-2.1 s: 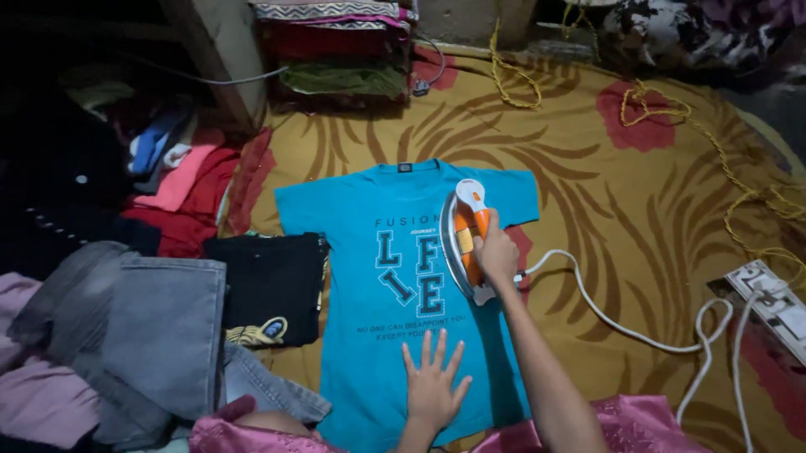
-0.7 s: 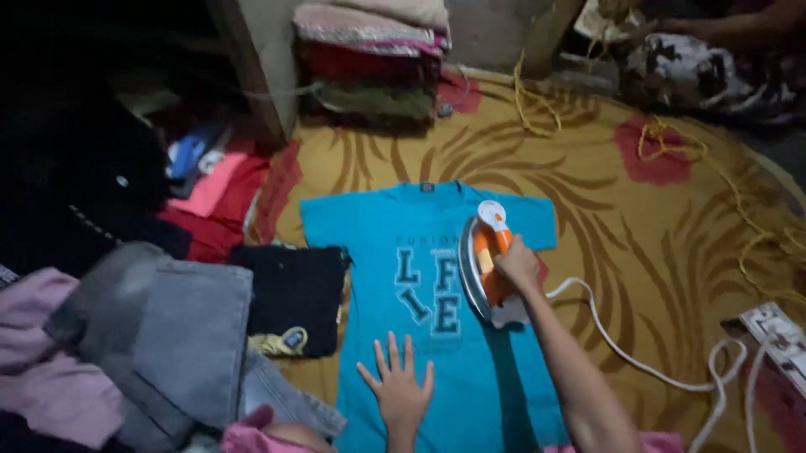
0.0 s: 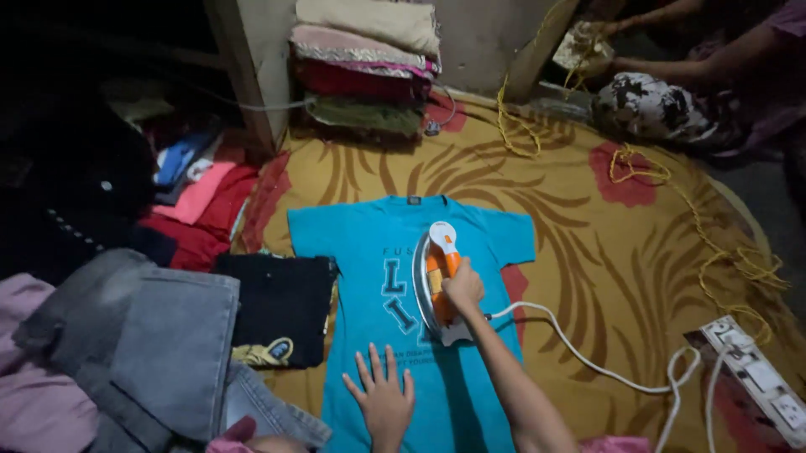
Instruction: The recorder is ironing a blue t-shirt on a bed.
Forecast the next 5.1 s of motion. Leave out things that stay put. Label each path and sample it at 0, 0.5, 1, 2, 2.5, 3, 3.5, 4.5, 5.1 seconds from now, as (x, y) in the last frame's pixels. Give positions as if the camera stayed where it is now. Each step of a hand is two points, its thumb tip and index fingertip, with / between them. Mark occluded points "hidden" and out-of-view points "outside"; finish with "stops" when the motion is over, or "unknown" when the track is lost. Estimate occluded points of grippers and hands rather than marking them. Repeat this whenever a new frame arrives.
orange and white electric iron: (441, 283) (441, 314) (450, 370) (440, 332) (435, 279) (443, 333) (437, 398) (412, 277) (414, 347)
left hand: (404, 372)/(385, 346) (396, 372)/(381, 345) (396, 369)/(385, 344) (403, 371)/(386, 345) (403, 376)/(385, 350) (397, 371)/(384, 347) (390, 370)/(375, 352) (395, 378)/(384, 353) (369, 360)/(369, 346)
right hand: (446, 278)/(462, 263) (450, 313)/(465, 298) (450, 361)/(469, 346) (444, 330)/(460, 319) (438, 272)/(455, 263) (451, 327)/(458, 311) (443, 402)/(458, 380) (414, 273)/(430, 262) (414, 346)/(433, 330)

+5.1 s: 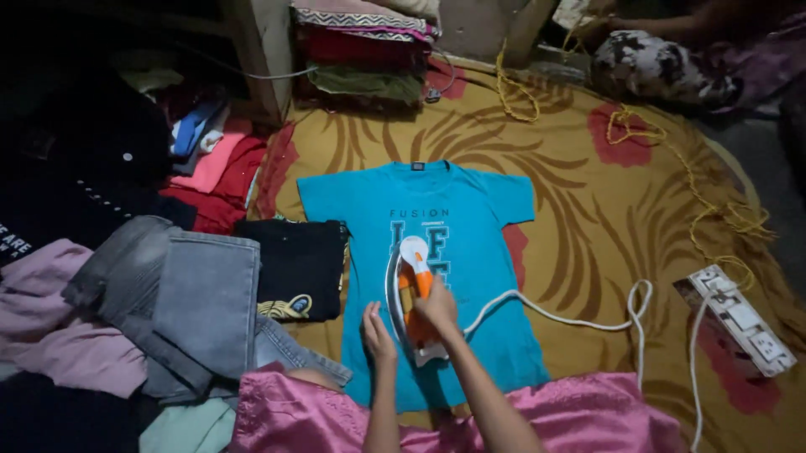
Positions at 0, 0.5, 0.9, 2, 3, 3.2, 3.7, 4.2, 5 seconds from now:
orange and white electric iron: (414, 299) (420, 334) (409, 298) (397, 234) (419, 329) (421, 327) (419, 313) (404, 255) (406, 217)
left hand: (373, 313)/(373, 301) (386, 362)/(367, 309) (384, 370)/(360, 307) (393, 379)/(358, 310) (396, 380)/(356, 320) (395, 377)/(356, 326) (394, 385)/(359, 326) (390, 373)/(364, 328) (450, 368)/(437, 315)
right hand: (414, 298)/(431, 283) (417, 323)/(433, 301) (404, 281)/(423, 274) (396, 217)/(416, 219) (419, 317)/(438, 313) (421, 322)/(440, 316) (417, 300)/(436, 298) (399, 241)/(418, 242) (403, 202)/(421, 204)

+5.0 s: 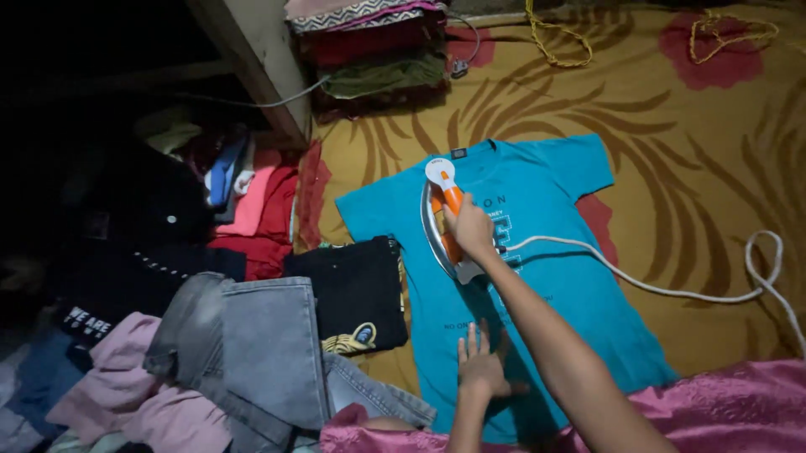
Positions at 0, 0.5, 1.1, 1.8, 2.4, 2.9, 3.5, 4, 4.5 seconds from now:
orange and white electric iron: (451, 223) (467, 248) (483, 314) (485, 351) (460, 337) (437, 282) (423, 233) (439, 252) (501, 329)
left hand: (527, 390)/(503, 328) (491, 361)/(470, 319) (443, 313)/(432, 307) (445, 294)/(424, 296) (424, 292)/(409, 299) (417, 297)/(404, 305) (465, 303)/(414, 292) (438, 299)/(399, 295) (448, 312)/(428, 291)
right hand: (445, 207)/(466, 205) (467, 235)/(485, 222) (479, 306)/(501, 298) (488, 355)/(507, 314) (448, 327)/(456, 287) (425, 271)/(433, 233) (417, 217)/(423, 183) (438, 242)/(440, 201) (504, 318)/(499, 274)

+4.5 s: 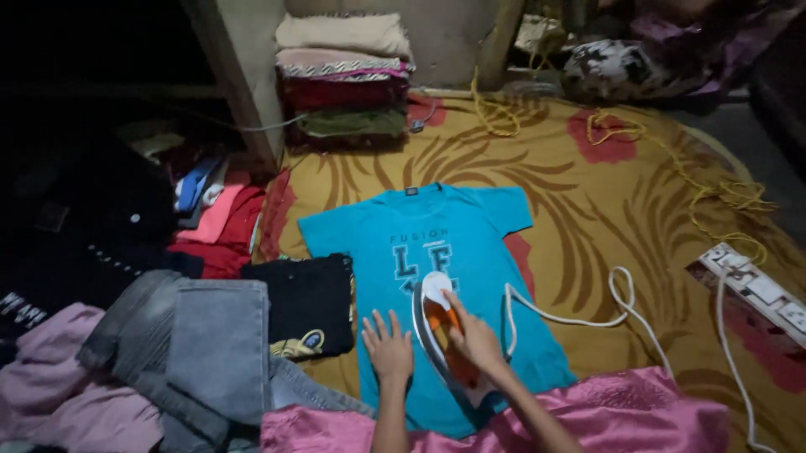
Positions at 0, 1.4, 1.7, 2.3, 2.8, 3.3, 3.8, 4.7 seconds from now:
orange and white electric iron: (450, 340) (454, 312) (460, 311) (459, 315) (455, 297) (445, 269) (441, 257) (450, 325)
left hand: (403, 331)/(386, 312) (360, 416)/(350, 408) (373, 405)/(357, 380) (422, 411)/(395, 353) (405, 325)/(381, 302) (403, 326)/(379, 302) stops
right hand: (452, 331)/(449, 292) (453, 305)/(452, 266) (456, 304)/(453, 265) (458, 304)/(458, 266) (452, 291)/(464, 276) (444, 258)/(456, 245) (441, 245)/(453, 232) (452, 316)/(463, 298)

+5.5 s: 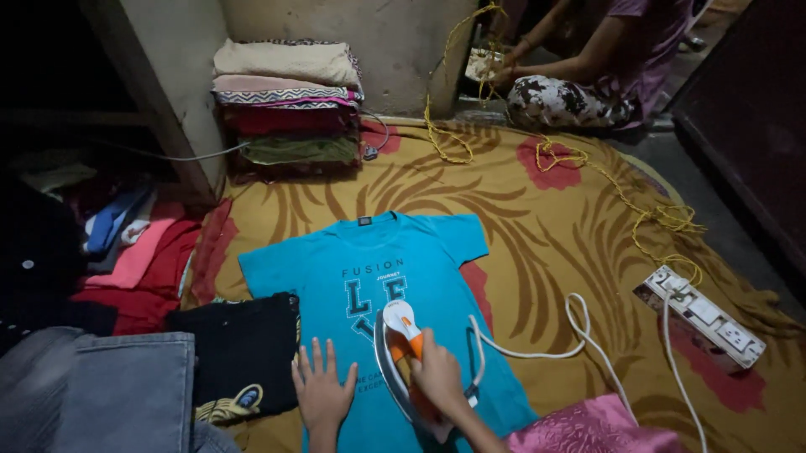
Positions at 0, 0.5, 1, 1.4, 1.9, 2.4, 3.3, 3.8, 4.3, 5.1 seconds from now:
orange and white electric iron: (409, 367) (398, 307) (392, 290) (419, 312) (480, 388) (473, 348) (453, 279) (455, 294) (483, 348) (485, 352)
left hand: (353, 364)/(325, 341) (354, 364)/(326, 340) (352, 364)/(325, 340) (354, 366)/(325, 341) (352, 364)/(324, 339) (352, 366)/(324, 342) (431, 355)/(411, 325) (429, 355)/(406, 321) (427, 358)/(404, 324) (422, 359)/(400, 324)
right hand: (414, 358)/(426, 341) (402, 297)/(411, 284) (396, 277)/(406, 264) (421, 292)/(431, 278) (486, 381)/(500, 355) (473, 336)/(487, 318) (459, 269)/(470, 257) (456, 285)/(468, 270) (480, 329)/(491, 311) (478, 339)/(496, 303)

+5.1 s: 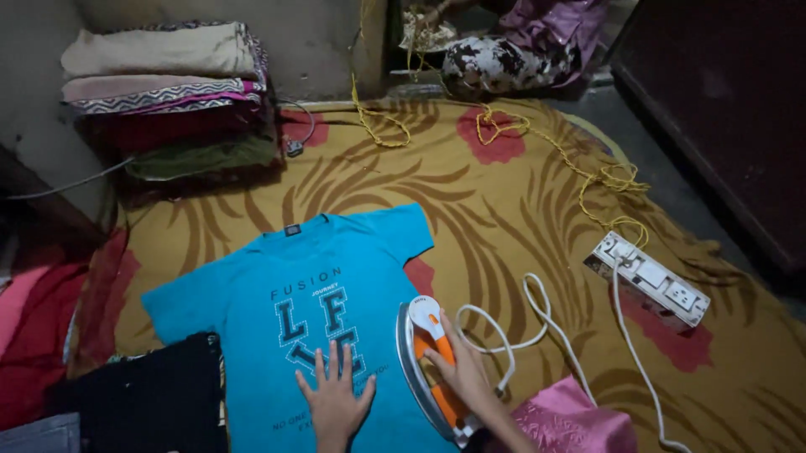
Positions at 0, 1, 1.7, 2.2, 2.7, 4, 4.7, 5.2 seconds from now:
orange and white electric iron: (436, 369) (405, 303) (433, 381) (427, 382) (413, 356) (371, 265) (387, 315) (408, 408)
left hand: (371, 381)/(344, 345) (373, 379)/(346, 343) (356, 370)/(345, 344) (358, 369)/(346, 343) (360, 373)/(347, 343) (374, 382)/(346, 351) (351, 378)/(333, 353) (346, 383)/(335, 357)
right hand: (426, 354)/(443, 313) (399, 286)/(405, 252) (431, 365)/(436, 316) (418, 364)/(446, 323) (409, 330)/(421, 297) (364, 242)/(370, 214) (380, 286)/(382, 257) (407, 396)/(414, 355)

